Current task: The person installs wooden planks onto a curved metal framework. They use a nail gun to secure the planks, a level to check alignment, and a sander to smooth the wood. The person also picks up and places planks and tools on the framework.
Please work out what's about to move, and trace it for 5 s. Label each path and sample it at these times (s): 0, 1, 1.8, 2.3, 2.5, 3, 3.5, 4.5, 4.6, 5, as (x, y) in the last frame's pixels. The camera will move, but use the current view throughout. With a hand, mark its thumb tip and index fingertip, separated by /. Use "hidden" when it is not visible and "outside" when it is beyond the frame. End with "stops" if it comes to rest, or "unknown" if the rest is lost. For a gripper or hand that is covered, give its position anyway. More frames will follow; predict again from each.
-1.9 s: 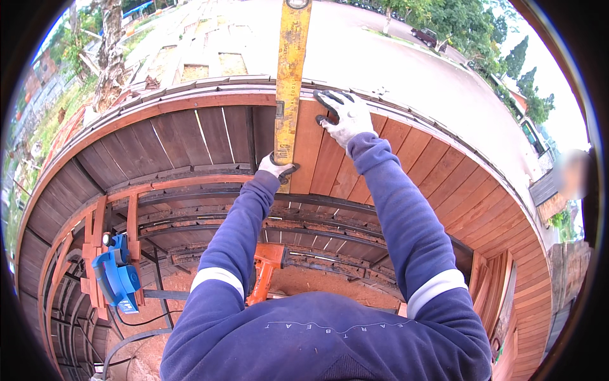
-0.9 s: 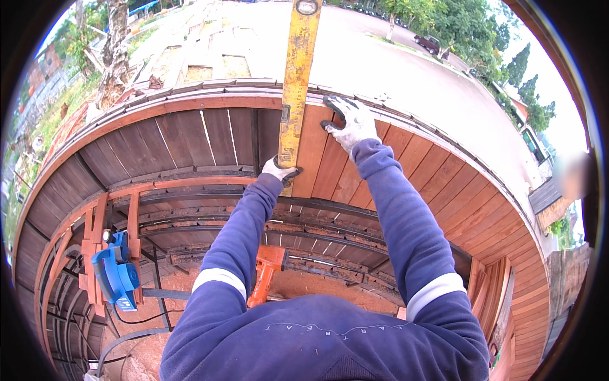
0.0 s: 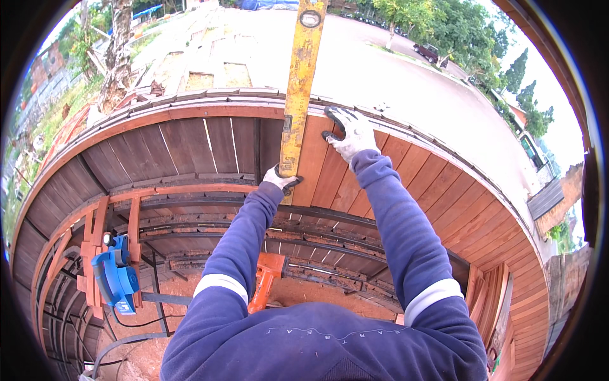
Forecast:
yellow spirit level: (297, 102) (296, 102) (298, 102) (300, 104) (297, 103) (297, 105) (294, 105) (181, 291) (185, 295) (182, 283)
left hand: (297, 178)/(294, 167) (300, 179)/(295, 170) (300, 179)/(296, 169) (304, 156)/(288, 137) (301, 154)/(282, 135) (302, 152)/(276, 130) (303, 150)/(280, 134) (193, 318)/(170, 304) (196, 318)/(173, 305) (191, 302)/(170, 289)
right hand: (326, 134)/(330, 110) (326, 135)/(334, 104) (325, 135)/(334, 103) (326, 134)/(334, 102) (323, 134)/(332, 101) (324, 133)/(335, 100) (323, 132)/(333, 100) (325, 129)/(332, 93) stops

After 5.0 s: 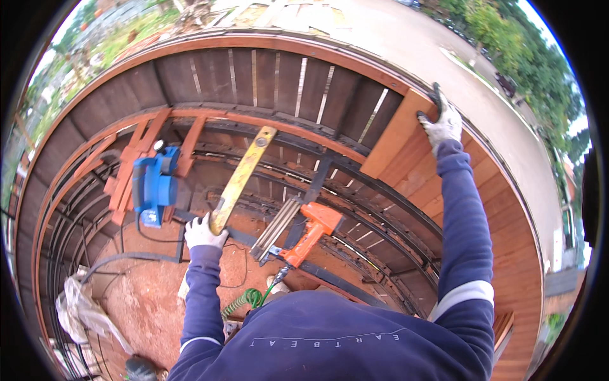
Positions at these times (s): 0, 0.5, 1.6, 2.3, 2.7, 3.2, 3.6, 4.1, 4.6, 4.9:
yellow spirit level: (222, 211) (228, 197) stops
orange nail gun: (309, 231) (306, 232) (85, 228) (384, 145) (392, 146) (384, 136) (378, 140) (314, 154) (322, 175) (349, 211)
green coiled air hose: (251, 298) hidden (306, 280) hidden hidden (296, 241) (293, 244) (303, 233) (320, 267) (341, 275)
left hand: (224, 233)/(207, 213) (308, 252)/(295, 224) (132, 275)/(149, 261) (388, 154)/(389, 130) (395, 151)/(395, 127) (386, 144)/(384, 120) (380, 145)/(379, 123) (334, 174)/(331, 158) (350, 197)/(343, 183) (370, 241)/(365, 221)
right hand: (421, 113)/(437, 83) (420, 112)/(437, 82) (412, 112)/(430, 83) (414, 115)/(439, 89) (416, 112)/(442, 89) (416, 119)/(439, 93) (416, 117)/(439, 88) (417, 115)/(440, 86) (333, 244)/(351, 199) (345, 257)/(369, 223)

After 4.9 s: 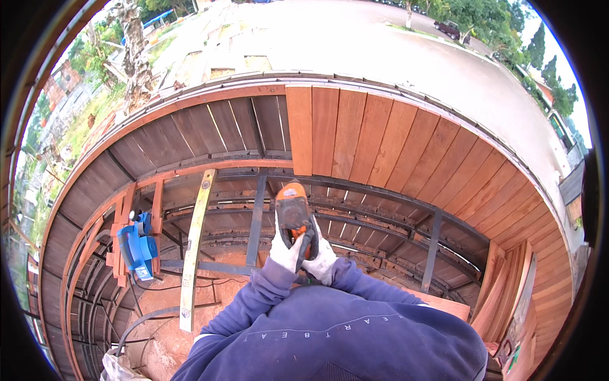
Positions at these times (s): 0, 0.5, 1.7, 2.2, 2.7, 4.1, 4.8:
orange nail gun: (294, 214) (427, 183) (322, 194) (314, 202) (314, 206) stops
green coiled air hose: (305, 273) (346, 275) (310, 266) (323, 258) (318, 256) (315, 251) (319, 258)
left hand: (306, 234)/(297, 218) (325, 291)/(329, 275) (298, 222)/(314, 230) (304, 199)/(308, 200) (305, 204)/(306, 202) stops
right hand: (292, 255)/(305, 218) (402, 212)/(400, 199) (336, 217)/(332, 187) (334, 221)/(325, 195) (332, 223)/(326, 196) (338, 227)/(332, 203) (333, 226)/(327, 198)

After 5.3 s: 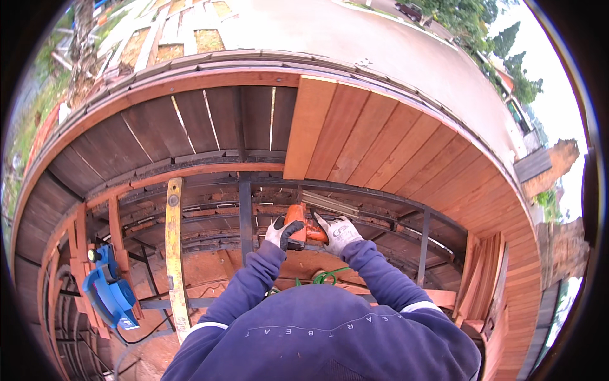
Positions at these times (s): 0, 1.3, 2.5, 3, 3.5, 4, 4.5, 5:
orange nail gun: (307, 226) (301, 214) (296, 211) (298, 211) (300, 213) (285, 253) (286, 256) (379, 211)
green coiled air hose: (324, 277) (325, 275) (326, 275) (327, 274) (327, 275) (321, 290) (314, 304) (307, 318)
left hand: (298, 224)/(298, 220) (296, 210)/(294, 209) (288, 203)/(290, 205) (291, 202)/(295, 205) (293, 203)/(297, 204) (269, 250)/(276, 235) (277, 295)/(276, 277) (313, 337)/(297, 321)
right hand: (325, 242)/(318, 214) (317, 234)/(314, 204) (316, 230)/(309, 199) (318, 229)/(313, 198) (318, 230)/(315, 201) (312, 280)/(304, 245) (312, 302)/(311, 254) (394, 253)/(369, 228)

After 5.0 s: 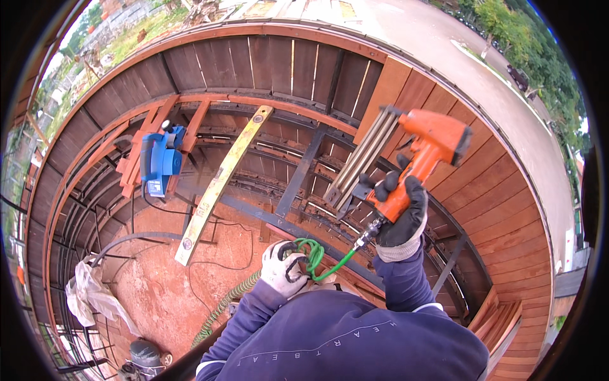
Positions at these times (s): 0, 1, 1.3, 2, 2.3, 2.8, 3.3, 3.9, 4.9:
orange nail gun: (414, 162) (301, 184) (309, 192) stops
green coiled air hose: (312, 259) (256, 258) (260, 257) (264, 259) stops
reddish wooden plank: (470, 343) (470, 343) (470, 343) (470, 343) (470, 343) (470, 343) (476, 335) (475, 295) (339, 87)
left hand: (306, 281)/(302, 254) (233, 256)/(233, 256) (251, 236)/(255, 226) (289, 222)/(292, 203) (411, 380)/(420, 351) (331, 271)/(332, 274) (320, 287)/(322, 283) (363, 285)/(370, 272) (339, 102)/(339, 88)
right hand: (414, 182)/(400, 159) (299, 185)/(294, 186) (301, 198)/(300, 199) (335, 261)/(349, 250) (340, 285)/(350, 274) (424, 335)/(431, 337) (451, 344)/(464, 347) (455, 342)/(454, 334) (359, 267)/(369, 257)

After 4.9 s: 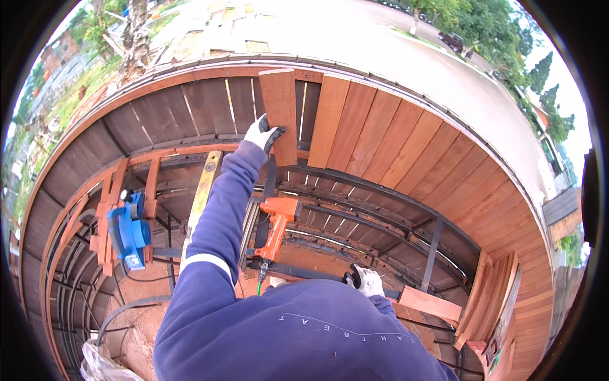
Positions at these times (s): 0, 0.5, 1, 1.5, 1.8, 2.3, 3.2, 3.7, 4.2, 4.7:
yellow spirit level: (195, 219) (195, 219) (195, 219) (195, 219) (195, 219) (195, 219) (140, 137) (264, 77) (281, 65) (296, 85)
reddish wooden plank: (280, 116) (304, 119) stops
left hand: (283, 130)/(280, 115) (300, 130)/(300, 118) (306, 133)/(305, 125) (304, 139)/(300, 130) (271, 160)/(263, 148) (220, 265)/(218, 256) (166, 174)/(151, 159) (275, 96)/(264, 81) (291, 99)/(280, 86) (289, 122)/(289, 108)
right hand: (347, 278)/(354, 266) (349, 279)/(357, 270) (350, 278)/(357, 268) (350, 277)/(358, 265) (352, 276)/(358, 265) (343, 267)/(342, 263) (340, 263)/(344, 254) (373, 149)/(377, 129) (323, 90)/(325, 63) (324, 91)/(322, 69)

